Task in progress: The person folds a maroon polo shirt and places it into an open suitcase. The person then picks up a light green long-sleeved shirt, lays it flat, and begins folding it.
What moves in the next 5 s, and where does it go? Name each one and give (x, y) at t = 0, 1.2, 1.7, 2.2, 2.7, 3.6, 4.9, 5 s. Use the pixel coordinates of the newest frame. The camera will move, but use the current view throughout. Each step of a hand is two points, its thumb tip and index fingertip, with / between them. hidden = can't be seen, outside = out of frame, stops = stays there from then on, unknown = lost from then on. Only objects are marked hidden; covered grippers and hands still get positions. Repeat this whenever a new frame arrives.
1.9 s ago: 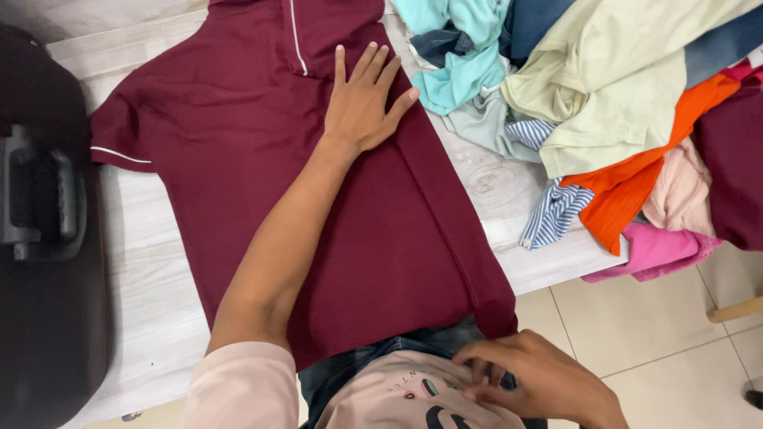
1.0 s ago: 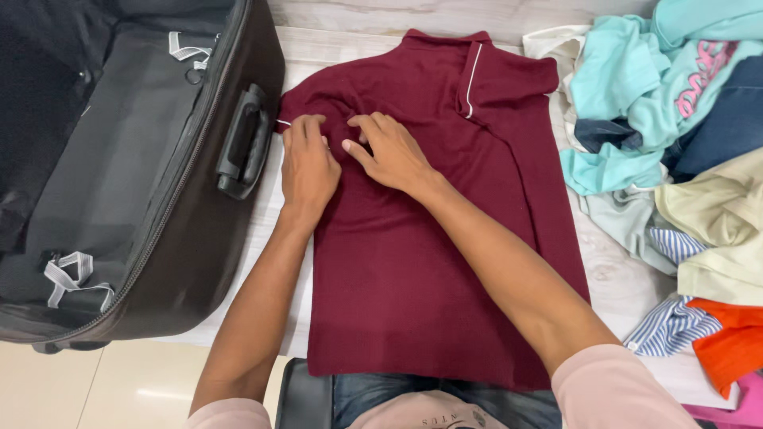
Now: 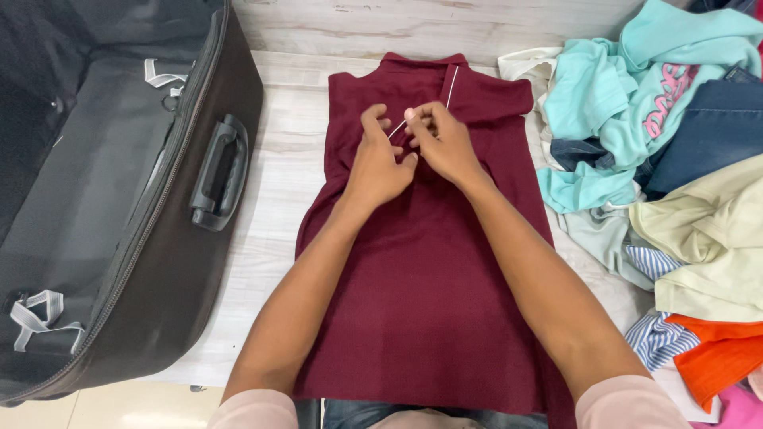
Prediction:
maroon polo shirt: (423, 232) (438, 250) (444, 238) (436, 223) (428, 227) (419, 237) stops
left hand: (405, 153)/(376, 102) (352, 285)/(352, 284) (355, 133)/(339, 149) (338, 42)/(330, 63) (353, 142)/(318, 143) outside (379, 84)/(376, 89) (403, 103)/(397, 96)
right hand: (410, 117)/(414, 121) (349, 246)/(368, 251) (354, 280)/(363, 262) (375, 281)/(362, 273) (373, 274)/(385, 288) (320, 312)/(350, 274) (451, 126)/(459, 130) (455, 124)/(460, 127)

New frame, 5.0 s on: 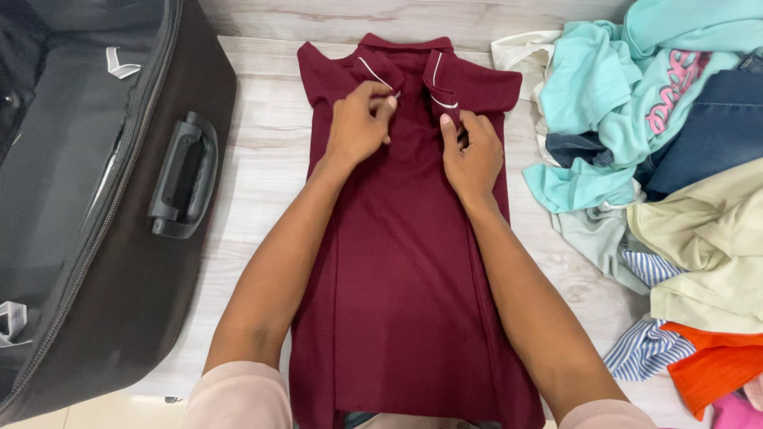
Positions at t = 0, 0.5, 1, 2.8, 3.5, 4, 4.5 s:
maroon polo shirt: (408, 232) (408, 238) (414, 246) hidden (416, 244) (420, 252) (423, 242)
left hand: (388, 97)/(382, 90) (367, 173)/(355, 145) (330, 256)/(298, 244) unknown
right hand: (444, 119)/(450, 122) (412, 149)/(421, 129) (499, 237)/(531, 215) unknown

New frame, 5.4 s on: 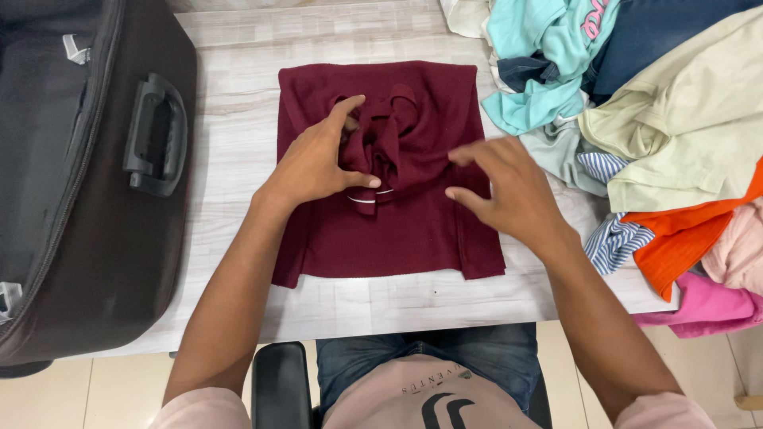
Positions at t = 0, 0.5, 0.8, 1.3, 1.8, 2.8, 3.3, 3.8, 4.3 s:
maroon polo shirt: (387, 173) (390, 165) (384, 166) (386, 181) (386, 204) (395, 196) (396, 210) (388, 200) (393, 197)
left hand: (376, 186)/(361, 100) (334, 85)/(335, 79) (282, 176)/(289, 147) (316, 270)/(312, 217) (332, 283)/(342, 259) (305, 165)/(278, 129) (323, 198)/(260, 179) (330, 223)/(293, 194) (343, 158)/(301, 138)
right hand: (448, 200)/(452, 160) (437, 57)/(433, 52) (514, 167)/(495, 161) (466, 272)/(455, 226) (456, 278)/(442, 257) (441, 155)/(460, 141) (474, 174)/(506, 154) (455, 161)/(501, 107) (462, 189)/(477, 187)

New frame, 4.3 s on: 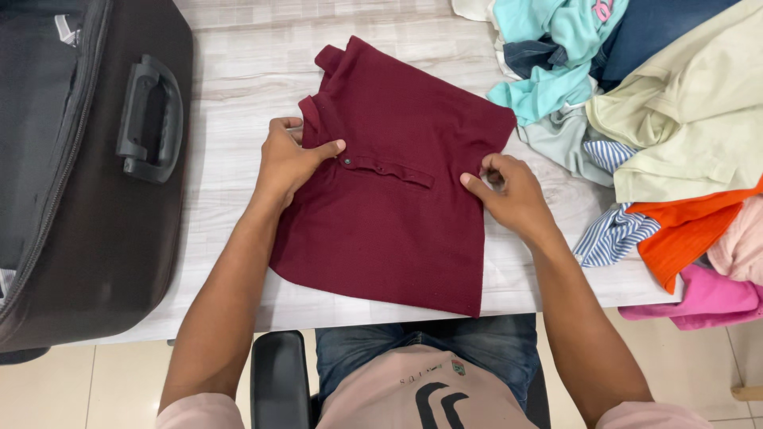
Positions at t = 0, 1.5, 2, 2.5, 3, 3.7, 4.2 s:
maroon polo shirt: (393, 185) (385, 152) (370, 164) (377, 210) (361, 207) (381, 121) (380, 204)
left hand: (343, 143)/(300, 123) (288, 180)/(292, 165) (280, 193)/(250, 183) (321, 147)/(311, 113) (319, 201)/(289, 229) (341, 173)/(312, 159) (352, 238)/(336, 241)
right hand: (464, 177)/(479, 176) (469, 129)/(488, 89) (441, 147)/(477, 97) (469, 290)/(480, 243) (382, 186)/(411, 146) (427, 157)/(450, 110) (423, 221)/(425, 188)

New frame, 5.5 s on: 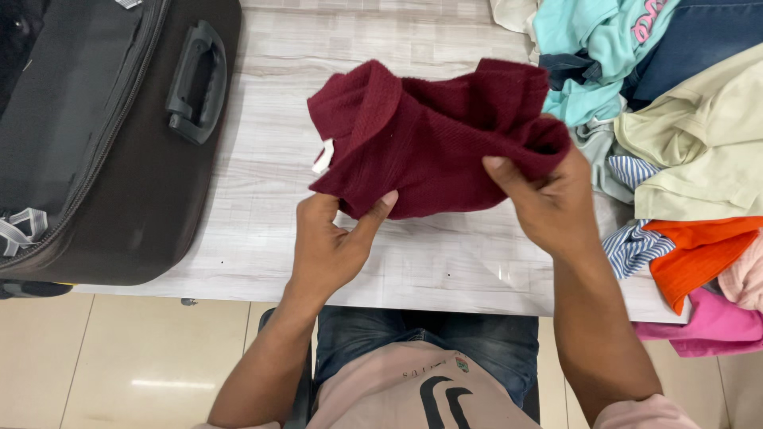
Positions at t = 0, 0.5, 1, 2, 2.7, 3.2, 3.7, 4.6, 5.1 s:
maroon polo shirt: (435, 143) (414, 171) (407, 169) (418, 186) (375, 127) (61, 141) outside (114, 145) (88, 164)
left hand: (394, 192)/(380, 181) (398, 135)/(359, 108) (477, 262)/(441, 191) (408, 238)/(368, 215) (274, 252)/(315, 205) outside outside (23, 227)/outside (60, 224)/(40, 230)
right hand: (485, 152)/(488, 145) (455, 117)/(471, 104) (413, 156)/(409, 123) (438, 160)/(477, 130) (418, 83)/(390, 73) outside unknown

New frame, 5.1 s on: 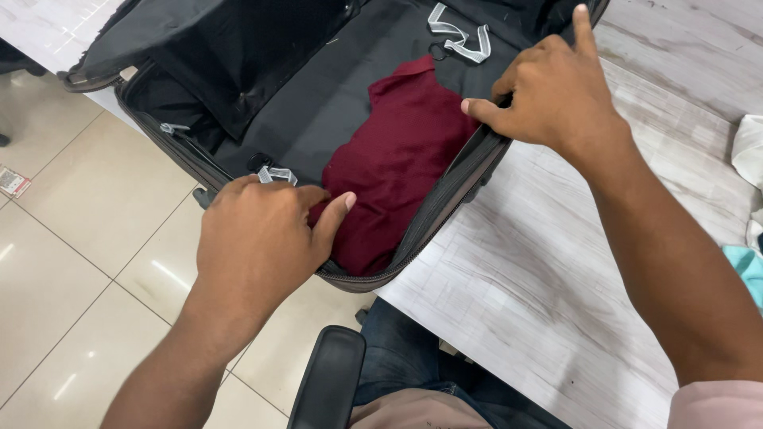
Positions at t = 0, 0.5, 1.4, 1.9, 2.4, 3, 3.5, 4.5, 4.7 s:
maroon polo shirt: (391, 161) (391, 155) (413, 104) (611, 112) outside (656, 280) (703, 227) (373, 191) (364, 194)
left hand: (350, 199)/(325, 191) (386, 252)/(399, 227) (393, 160)/(352, 122) (544, 78)/outside (648, 187)/(627, 189) (545, 221)/(612, 224) (515, 158)/(579, 150) (331, 199)/(324, 174) (330, 215)/(336, 182)
right hand: (467, 113)/(496, 98) (433, 143)/(437, 75) (442, 50)/(452, 12) unknown

